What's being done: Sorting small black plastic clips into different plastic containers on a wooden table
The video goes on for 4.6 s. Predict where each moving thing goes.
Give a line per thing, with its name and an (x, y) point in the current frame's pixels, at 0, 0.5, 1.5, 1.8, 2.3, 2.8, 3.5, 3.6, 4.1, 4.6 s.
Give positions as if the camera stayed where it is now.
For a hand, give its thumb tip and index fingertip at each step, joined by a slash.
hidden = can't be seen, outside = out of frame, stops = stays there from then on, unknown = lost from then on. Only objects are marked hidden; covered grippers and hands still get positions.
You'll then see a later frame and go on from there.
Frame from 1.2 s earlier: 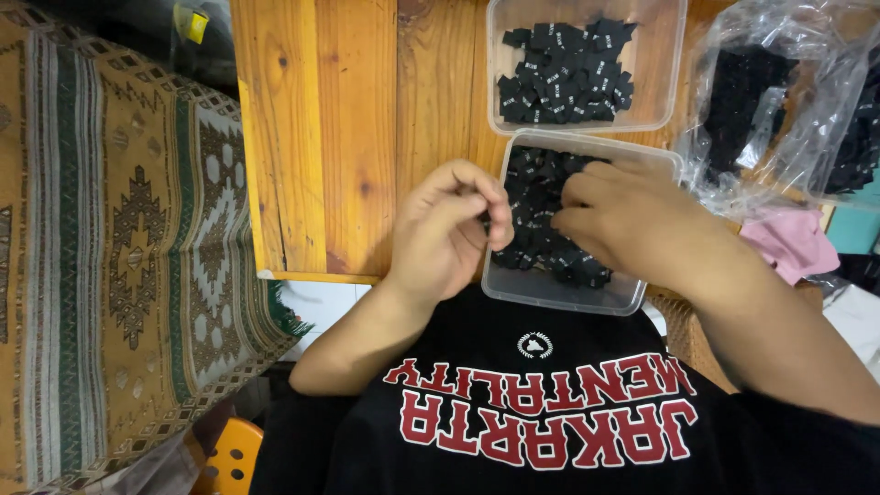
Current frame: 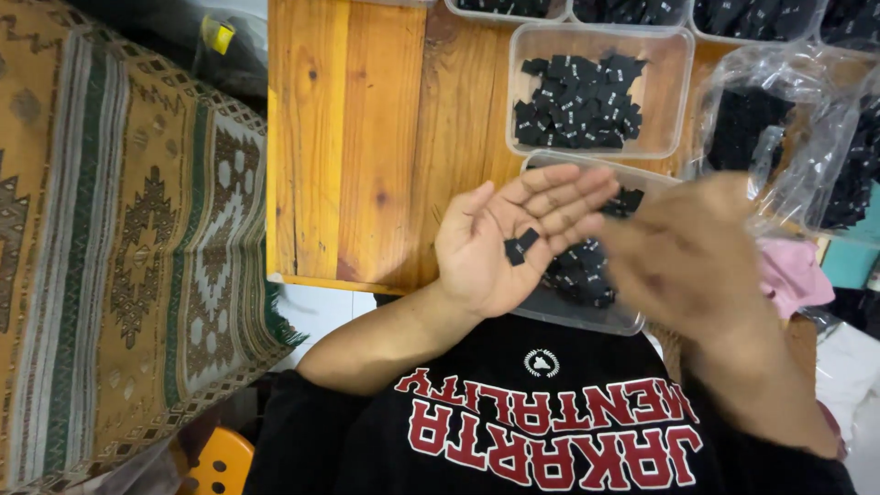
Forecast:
bunch of small black clips: (520, 246) (507, 228) (514, 252) (501, 235) (492, 223) (505, 229) (521, 236) (529, 240) (523, 233) (461, 173)
left hand: (496, 183)/(577, 173) (456, 174)/(536, 146) (483, 188)/(575, 167) (456, 182)/(541, 143) (442, 171)/(523, 131) (463, 168)/(549, 140) (486, 164)/(582, 157) (497, 169)/(591, 163) (487, 169)/(584, 157) (392, 113)/(486, 89)
right hand: (612, 238)/(619, 258) (598, 243)/(582, 241) (539, 239)/(533, 234) (595, 214)/(580, 206) (558, 234)/(571, 240) (564, 219)/(567, 217) (593, 211)/(594, 206) (581, 221)/(582, 211) (626, 227)/(612, 205) (621, 199)/(617, 184)

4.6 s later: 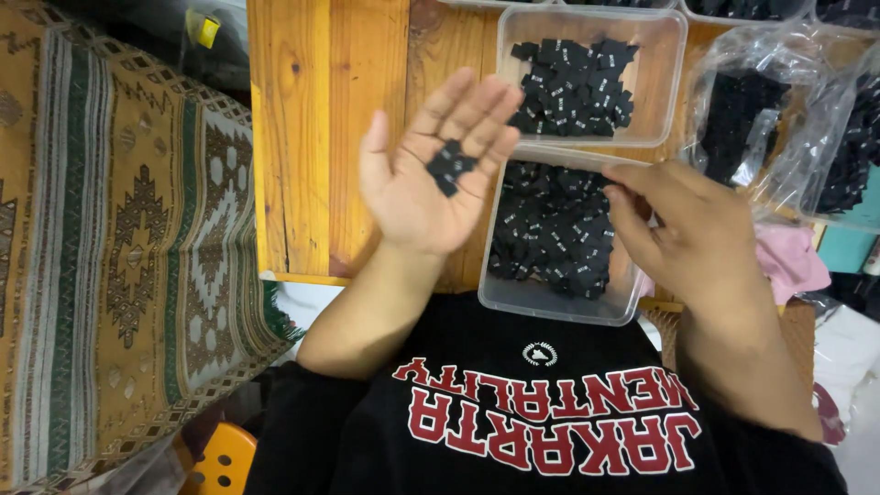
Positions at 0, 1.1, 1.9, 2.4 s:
bunch of small black clips: (450, 166) (433, 163) (483, 202) (441, 166)
left hand: (377, 107)/(472, 80) (370, 116)/(455, 92) (440, 126)/(546, 117) (379, 109)/(465, 72)
right hand: (614, 190)/(610, 174) (530, 185)/(545, 176) (538, 191)/(512, 192) (542, 198)/(536, 186)

